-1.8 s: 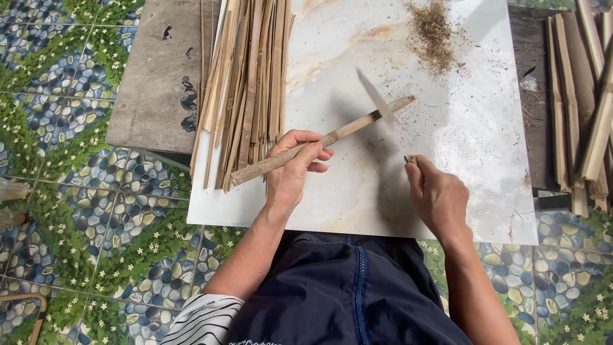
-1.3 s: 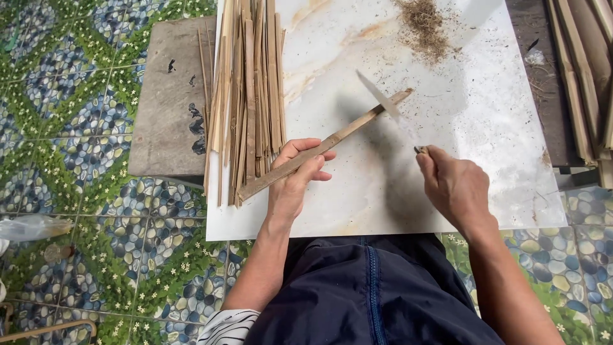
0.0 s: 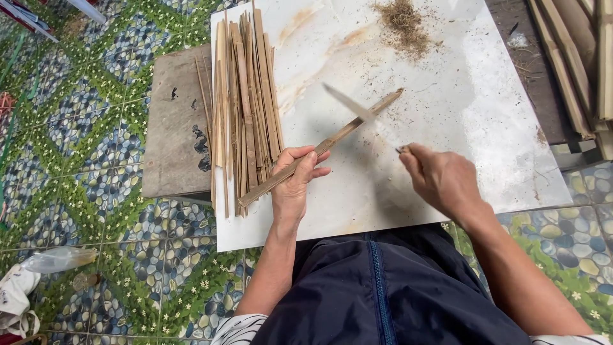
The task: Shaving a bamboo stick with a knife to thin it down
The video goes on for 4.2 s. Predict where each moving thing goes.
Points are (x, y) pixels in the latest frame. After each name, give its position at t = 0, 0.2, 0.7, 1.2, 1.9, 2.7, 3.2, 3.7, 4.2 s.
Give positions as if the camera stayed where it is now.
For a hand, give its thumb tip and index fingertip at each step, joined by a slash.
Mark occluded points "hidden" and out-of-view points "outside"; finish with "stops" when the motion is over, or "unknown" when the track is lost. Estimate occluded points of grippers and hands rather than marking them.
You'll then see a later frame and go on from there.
steel knife: (370, 121) (378, 117) (388, 106) (378, 116) (375, 114) (348, 136) (380, 113) (385, 110) (357, 136)
right hand: (408, 152)/(408, 155) (412, 148)/(414, 148) (421, 137)/(422, 137) (409, 145)/(411, 147) (406, 146)/(409, 157) (382, 170)/(384, 170) (408, 142)/(413, 156) (415, 144)/(417, 155) (396, 170)/(398, 167)

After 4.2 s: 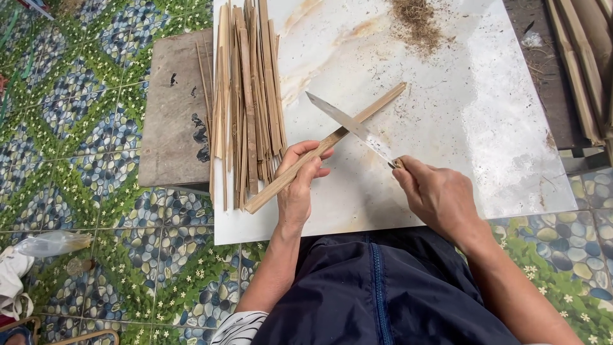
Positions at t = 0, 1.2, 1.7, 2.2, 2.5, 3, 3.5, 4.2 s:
steel knife: (360, 132) (401, 97) (369, 125) (381, 103) (362, 118) (394, 97) (358, 121) (350, 126)
left hand: (317, 156)/(318, 144) (315, 152)/(317, 145) (315, 154)/(317, 146) (306, 149)/(313, 148) (303, 147)/(313, 146) (305, 147)/(315, 147) (300, 146)/(313, 142) (300, 143)/(314, 141)
right hand: (400, 168)/(401, 165) (432, 132)/(433, 140) (406, 159)/(406, 153) (410, 140)/(413, 150) (398, 152)/(400, 154) (419, 134)/(425, 149) (392, 155)/(397, 165) (384, 164)/(389, 167)

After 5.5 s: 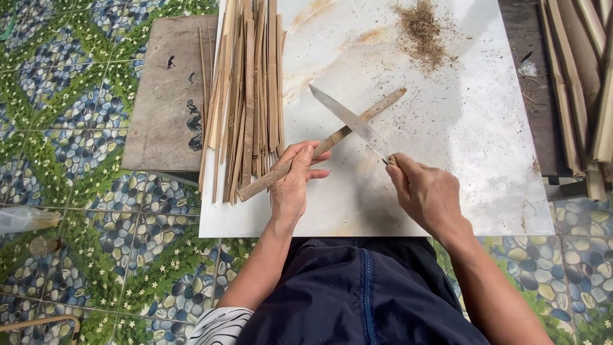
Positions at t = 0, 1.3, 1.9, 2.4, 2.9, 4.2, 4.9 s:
steel knife: (359, 127) (354, 123) (360, 122) (390, 101) (367, 117) (366, 123) (358, 124)
right hand: (392, 162)/(395, 170) (386, 156)/(393, 168) (392, 155)/(396, 163) (414, 136)/(416, 153) (400, 150)/(406, 166) (402, 156)/(405, 158) (390, 159)/(394, 161)

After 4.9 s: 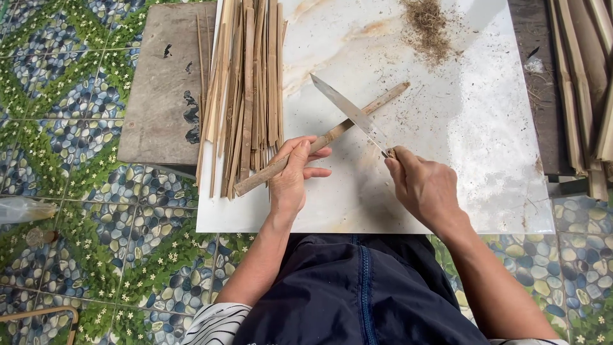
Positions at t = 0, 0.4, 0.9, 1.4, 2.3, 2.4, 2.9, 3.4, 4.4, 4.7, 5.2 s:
flat bamboo stick: (323, 140) (324, 138) (323, 135) (327, 136) (326, 134) (327, 134) (343, 137) (367, 160) (360, 147) (357, 141) (352, 138)
steel knife: (359, 118) (357, 115) (367, 104) (352, 123) (347, 121) (337, 133) (363, 124) (369, 137) (364, 142) (357, 148) (360, 151)
left hand: (304, 141)/(315, 138) (304, 140)/(315, 136) (302, 141)/(313, 134) (306, 146)/(316, 139) (300, 144)/(308, 138) (300, 146)/(308, 139) (323, 182)/(330, 139) (355, 174)/(364, 159) (351, 161)/(360, 162) (348, 157)/(349, 170) (345, 157)/(351, 156)
right hand: (391, 155)/(395, 156) (387, 152)/(391, 164) (393, 143)/(399, 154) (384, 160)/(389, 169) (379, 160)/(380, 158) (374, 170)/(375, 165) (397, 165)/(397, 157) (404, 174)/(402, 169) (403, 179)/(404, 170) (399, 182)/(398, 171) (407, 192)/(404, 177)

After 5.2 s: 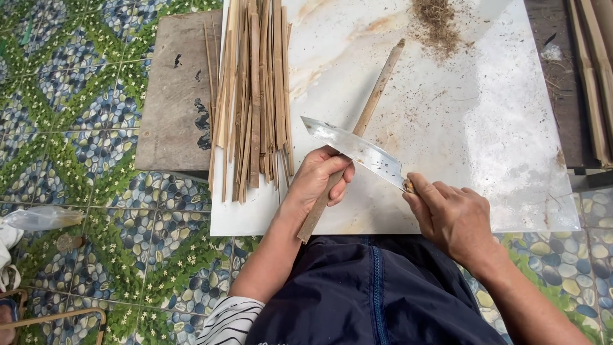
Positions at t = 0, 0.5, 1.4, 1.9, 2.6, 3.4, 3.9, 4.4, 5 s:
flat bamboo stick: (353, 139) (353, 145) (342, 136) (340, 156) (333, 142) (334, 146) (330, 151) stops
steel knife: (363, 151) (369, 119) (352, 147) (374, 138) (357, 141) (378, 121) (349, 147) (376, 117) (373, 122)
left hand: (347, 159)/(353, 157) (347, 163)/(355, 144) (338, 158)/(343, 144) (327, 159)/(344, 143) (340, 148)/(340, 146) (341, 154)/(342, 152) (335, 158)/(335, 155) stops
right hand: (413, 192)/(410, 176) (407, 159)/(410, 151) (400, 184)/(398, 170) (416, 182)/(413, 172) (403, 190)/(397, 169) (413, 170)/(408, 156) (392, 194)/(386, 174) (411, 163)/(406, 148) (401, 170)/(400, 154)

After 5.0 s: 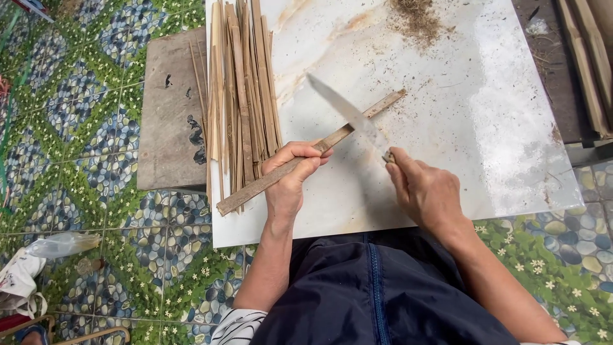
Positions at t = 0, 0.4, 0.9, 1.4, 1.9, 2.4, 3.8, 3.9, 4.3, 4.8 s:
steel knife: (358, 120) (384, 105) (353, 127) (386, 105) (365, 117) (387, 104) (375, 110) (386, 102) (390, 97) (367, 113)
left hand: (319, 160)/(319, 157) (319, 160)/(319, 158) (315, 158)/(315, 156) (316, 159)/(314, 158) (311, 160)/(309, 157) (312, 159)/(311, 156) (306, 157)/(304, 154) stops
right hand: (390, 165)/(389, 149) (417, 147)/(414, 140) (389, 169)/(388, 154) (414, 145)/(413, 140) (400, 159)/(401, 158) (419, 144)/(417, 148) (409, 151)/(411, 154) (418, 140)/(418, 151) (422, 133)/(425, 145) (402, 152)/(408, 159)

